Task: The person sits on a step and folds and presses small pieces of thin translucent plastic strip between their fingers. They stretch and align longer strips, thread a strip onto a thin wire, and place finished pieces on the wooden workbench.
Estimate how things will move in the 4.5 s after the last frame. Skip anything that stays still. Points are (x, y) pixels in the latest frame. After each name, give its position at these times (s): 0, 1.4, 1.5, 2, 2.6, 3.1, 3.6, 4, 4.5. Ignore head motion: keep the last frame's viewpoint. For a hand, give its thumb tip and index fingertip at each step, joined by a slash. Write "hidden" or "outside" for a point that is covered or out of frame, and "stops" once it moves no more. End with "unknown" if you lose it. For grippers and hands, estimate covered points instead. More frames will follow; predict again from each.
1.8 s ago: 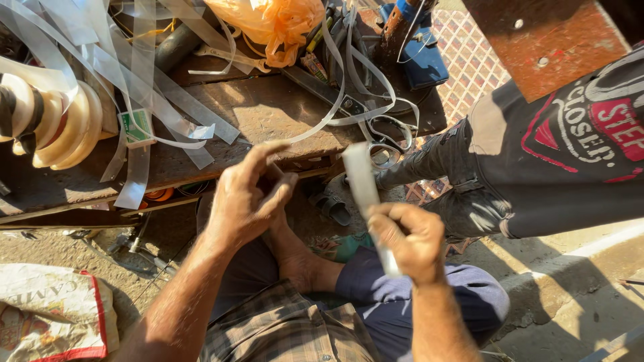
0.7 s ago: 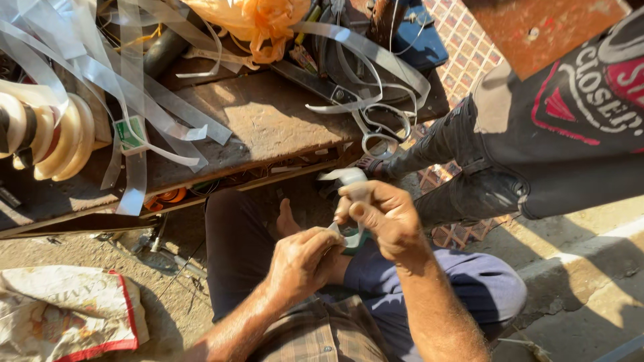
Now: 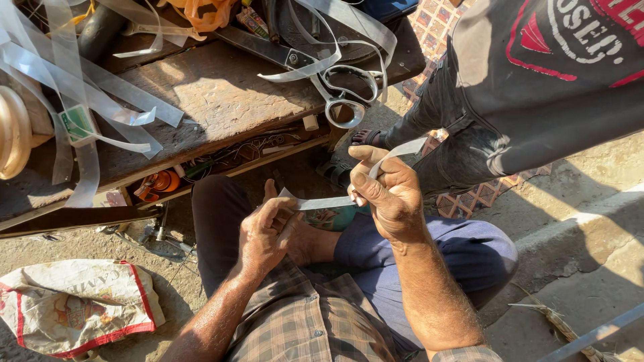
long translucent plastic strip: (337, 202) (311, 201) (314, 204) (303, 181) (280, 55) (207, 84) stops
left hand: (298, 217)/(292, 203) (270, 218)/(268, 210) (280, 230)/(278, 225) (233, 206)/(232, 199) outside (131, 162)/(118, 152) (84, 151)/(77, 117) (61, 135)/(53, 120) (45, 65)/(53, 57)
right hand: (357, 177)/(352, 154) (346, 162)/(332, 156) (360, 154)/(343, 152) (392, 160)/(386, 152) (389, 102)/(387, 98) (308, 82)/(310, 71) (310, 135)/(314, 99) (290, 151)/(294, 130) (278, 167)/(280, 151)

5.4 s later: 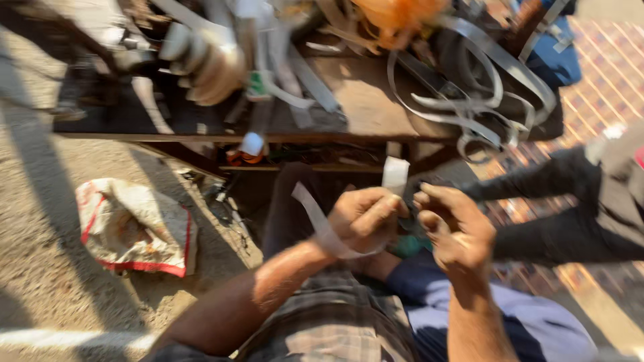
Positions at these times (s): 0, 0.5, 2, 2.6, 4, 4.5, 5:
short translucent plastic strip: (340, 248) (395, 245) (410, 227) (402, 234) (389, 221) (409, 197) (409, 236)
left hand: (396, 198)/(406, 213) (406, 235)/(398, 245) (401, 225)/(404, 214) (396, 242)/(403, 220) (389, 243)/(390, 231) (391, 213)/(391, 205) (399, 236)/(396, 237)
right hand: (431, 216)/(429, 188) (426, 209)/(425, 205) (419, 214)/(417, 208) (410, 244)/(415, 229) (402, 232)/(407, 228) (423, 212)/(424, 207) (404, 244)/(410, 233)

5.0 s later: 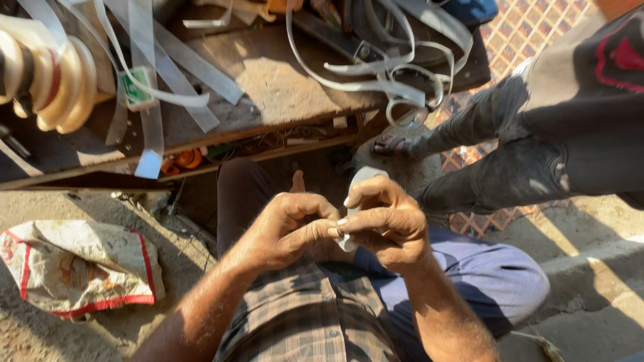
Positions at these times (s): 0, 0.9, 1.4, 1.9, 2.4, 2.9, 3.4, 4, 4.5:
short translucent plastic strip: (347, 226) (343, 209) (323, 218) (324, 191) (342, 227) (327, 198) (328, 201) (330, 209) (321, 210)
left hand: (336, 228)/(336, 228) (342, 218)/(333, 218) (315, 197)/(315, 189) (286, 186)/(285, 180) (329, 209)/(325, 198) (318, 193)/(321, 189) (317, 193)/(318, 191) (313, 201)/(328, 174) (307, 200)/(320, 174)
right hand: (343, 237)/(345, 226) (351, 210)/(354, 206) (339, 232)/(334, 198) (333, 221)/(333, 189) (342, 206)/(337, 190) (346, 210)/(336, 183) (341, 207)/(336, 195) (333, 208)/(340, 192) (326, 208)/(331, 193)

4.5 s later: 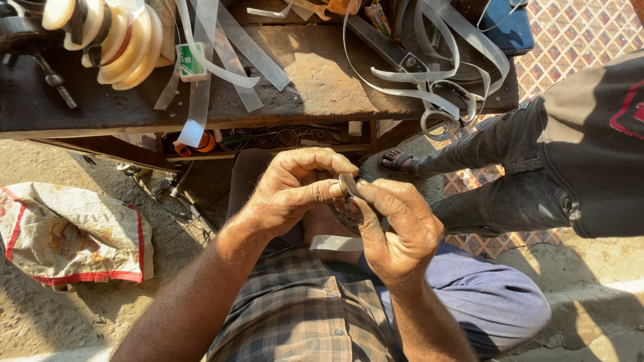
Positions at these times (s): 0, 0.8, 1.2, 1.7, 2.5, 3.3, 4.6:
short translucent plastic strip: (349, 201) (399, 191) (359, 216) (375, 241) (356, 216) (281, 184) (352, 241)
left hand: (338, 189)/(352, 168) (325, 221)/(333, 207) (316, 212)/(317, 190) (376, 225)/(370, 194) (328, 182)/(329, 172) (190, 110)/(193, 102) (343, 221)/(345, 215)
right hand: (354, 200)/(363, 185) (462, 157)/(469, 165) (433, 175)/(460, 166) (386, 213)/(391, 207) (375, 237)/(342, 207) (405, 206)/(342, 217) (384, 212)/(354, 211)

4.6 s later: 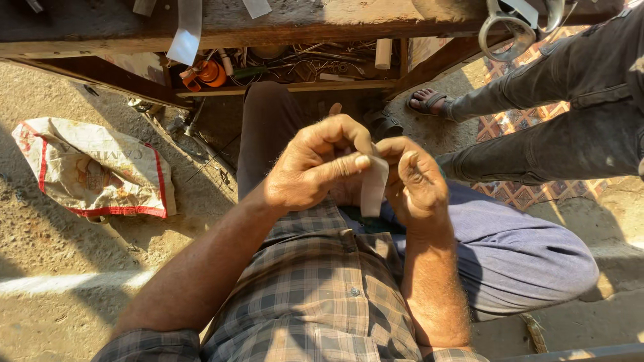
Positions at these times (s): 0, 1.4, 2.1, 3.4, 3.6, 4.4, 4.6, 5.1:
short translucent plastic strip: (373, 185) (370, 201) (383, 171) outside (335, 0) (381, 175) (375, 191) (351, 191)
left hand: (364, 160)/(367, 153) (358, 191)/(364, 186) (379, 166)/(383, 144) (325, 64)/(368, 53) (353, 94)/(317, 67) (374, 165)/(372, 154) (364, 180)/(356, 161) (344, 184)/(332, 167)
right hand: (416, 151)/(378, 150) (380, 188)/(372, 174) (398, 165)/(400, 147) outside outside (386, 154)/(375, 134) (383, 172)/(375, 149) (357, 176)/(351, 154)

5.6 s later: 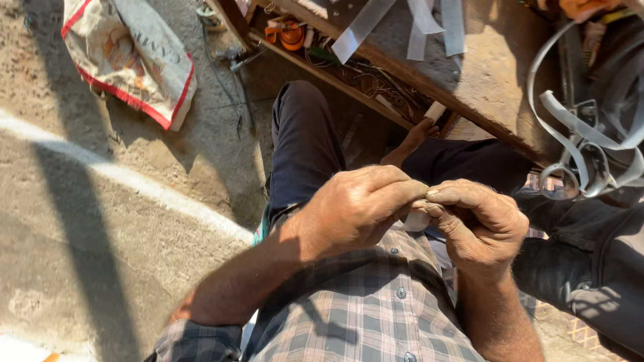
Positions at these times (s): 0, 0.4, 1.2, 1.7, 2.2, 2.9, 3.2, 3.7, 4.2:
short translucent plastic strip: (418, 216) (425, 196) (425, 222) (422, 227) (427, 239) (413, 171) (418, 167) (450, 175) (458, 148)
left hand: (413, 209)/(422, 190) (429, 200)/(410, 192) (424, 200)/(419, 199) (421, 211)/(415, 203) (426, 198)/(406, 201) (390, 139)/(391, 125) (373, 135)/(378, 127) (391, 134)/(402, 126) (405, 111)/(408, 103)
right hand: (429, 205)/(435, 193) (429, 192)/(430, 190) (428, 207)/(431, 193) (424, 209)/(427, 192) (432, 193)/(435, 190) (425, 196)/(423, 173) (445, 197)/(451, 172) (431, 211)/(470, 165) (471, 190)/(505, 182)

